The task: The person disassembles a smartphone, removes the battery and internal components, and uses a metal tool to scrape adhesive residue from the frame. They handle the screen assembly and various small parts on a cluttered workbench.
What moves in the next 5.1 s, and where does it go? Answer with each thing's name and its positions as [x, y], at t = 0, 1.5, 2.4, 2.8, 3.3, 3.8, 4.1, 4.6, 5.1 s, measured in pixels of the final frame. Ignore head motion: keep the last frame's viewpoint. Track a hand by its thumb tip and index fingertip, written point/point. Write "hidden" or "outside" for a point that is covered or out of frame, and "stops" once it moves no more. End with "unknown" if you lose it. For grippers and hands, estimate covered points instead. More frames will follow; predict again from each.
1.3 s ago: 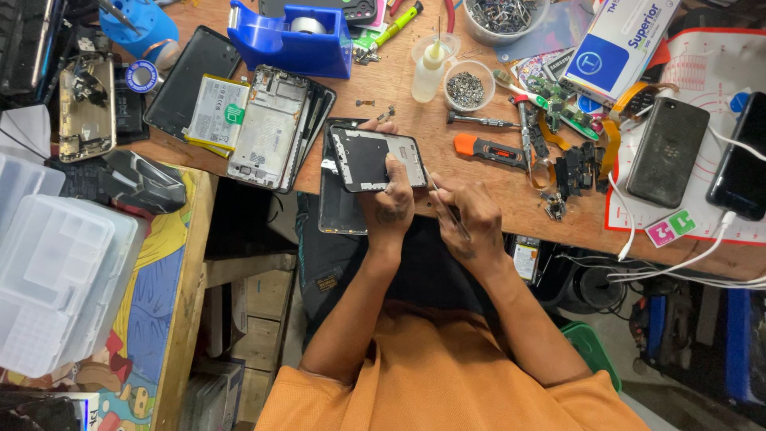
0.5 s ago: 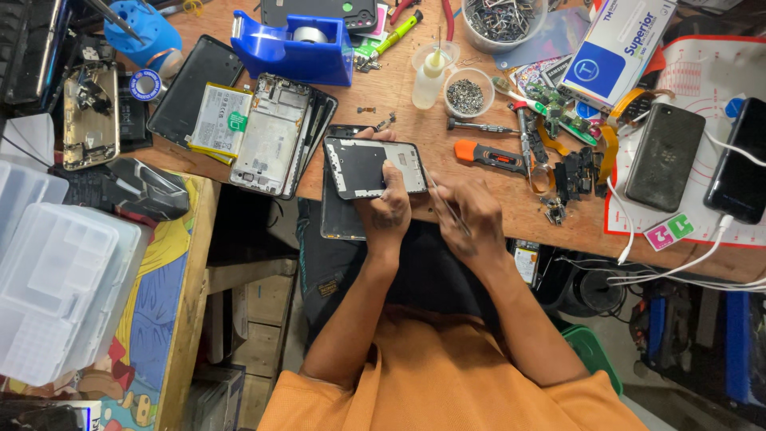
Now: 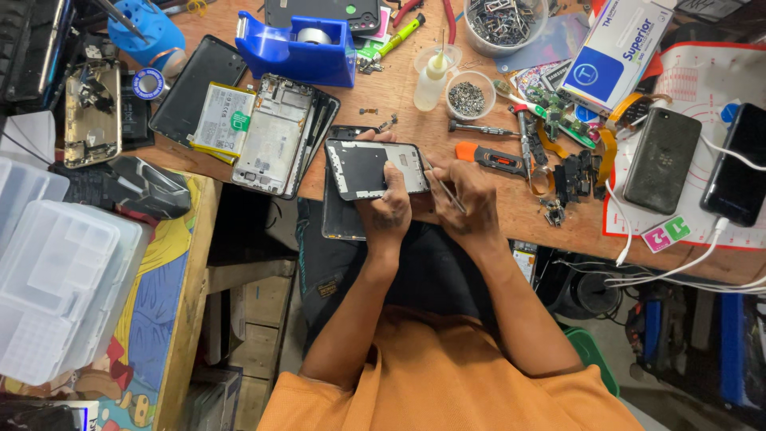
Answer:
smartphone mid-frame chassis: [377, 169] [374, 178] [407, 205] [385, 192] [411, 175] [427, 175] [437, 172] [438, 170] [434, 175]
thin metal scraping tool: [449, 194] [500, 212] [506, 227] [442, 230] [474, 226] [484, 229] [493, 222] [481, 239] [485, 217]
left hand: [388, 164]/[376, 135] [349, 150]/[397, 143] [393, 172]/[427, 181] [389, 179]/[398, 164] [377, 209]/[382, 179] [417, 233]/[402, 202] [428, 230]/[413, 196] [415, 179]/[408, 157] [409, 197]/[415, 185]
right hand: [429, 173]/[438, 173] [482, 204]/[486, 192] [486, 213]/[477, 220] [409, 261]/[422, 220] [450, 214]/[429, 205] [461, 216]/[442, 207] [466, 210]/[452, 205] [458, 219]/[452, 209] [459, 192]/[462, 195]

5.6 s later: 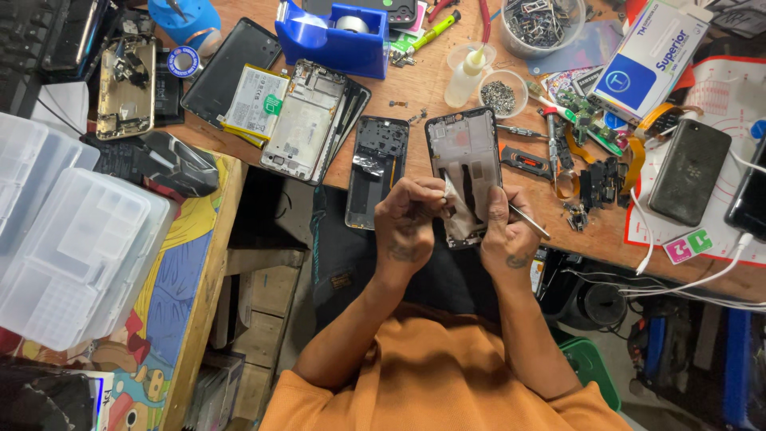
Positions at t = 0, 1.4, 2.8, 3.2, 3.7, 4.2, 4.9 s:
smartphone mid-frame chassis: [467, 177] [457, 178] [433, 181] [454, 184] [447, 178] [447, 177] [416, 171]
thin metal scraping tool: [521, 215] [511, 215] hidden [485, 190] [483, 187] [483, 181] [481, 175]
left hand: [436, 211]/[436, 196] [423, 199]/[431, 197] [408, 191]/[406, 192] [423, 197]/[421, 196] [427, 172]/[416, 183] [430, 180]/[418, 190] [410, 185]/[410, 194]
right hand: [494, 189]/[486, 196] [472, 192]/[475, 194] [570, 246]/[606, 210] [434, 181]/[444, 160] [440, 167]/[453, 161] [438, 163]/[448, 156] [451, 161]/[445, 151]

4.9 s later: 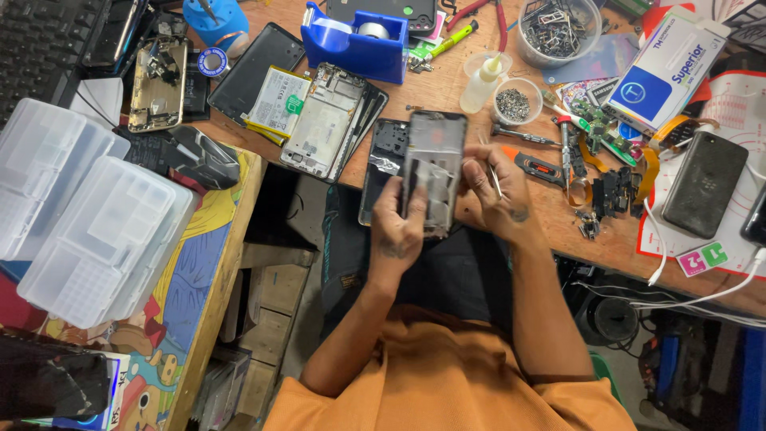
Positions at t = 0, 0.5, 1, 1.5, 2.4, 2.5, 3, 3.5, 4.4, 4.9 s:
smartphone mid-frame chassis: [431, 172] [402, 156] [429, 165] [437, 167] [436, 167] [438, 166] [436, 170] [436, 171] [421, 161] [425, 164]
thin metal scraping tool: [494, 177] [467, 165] [472, 148] stops
left hand: [424, 185]/[424, 194] [412, 183]/[405, 160] [425, 185]/[425, 165] [403, 164]/[442, 165] [406, 168]/[446, 170] [408, 168]/[444, 171] [397, 166]/[439, 175] [399, 164]/[435, 186] [387, 163]/[428, 182] [385, 161]/[425, 184]
right hand: [465, 164]/[459, 155] [475, 183]/[453, 160] [426, 172]/[431, 158] [432, 170]/[435, 168] [427, 192]/[427, 173] [436, 180]/[432, 171] [443, 198]/[429, 189] [445, 213]/[435, 204] [417, 197]/[416, 194] [418, 209]/[423, 207]

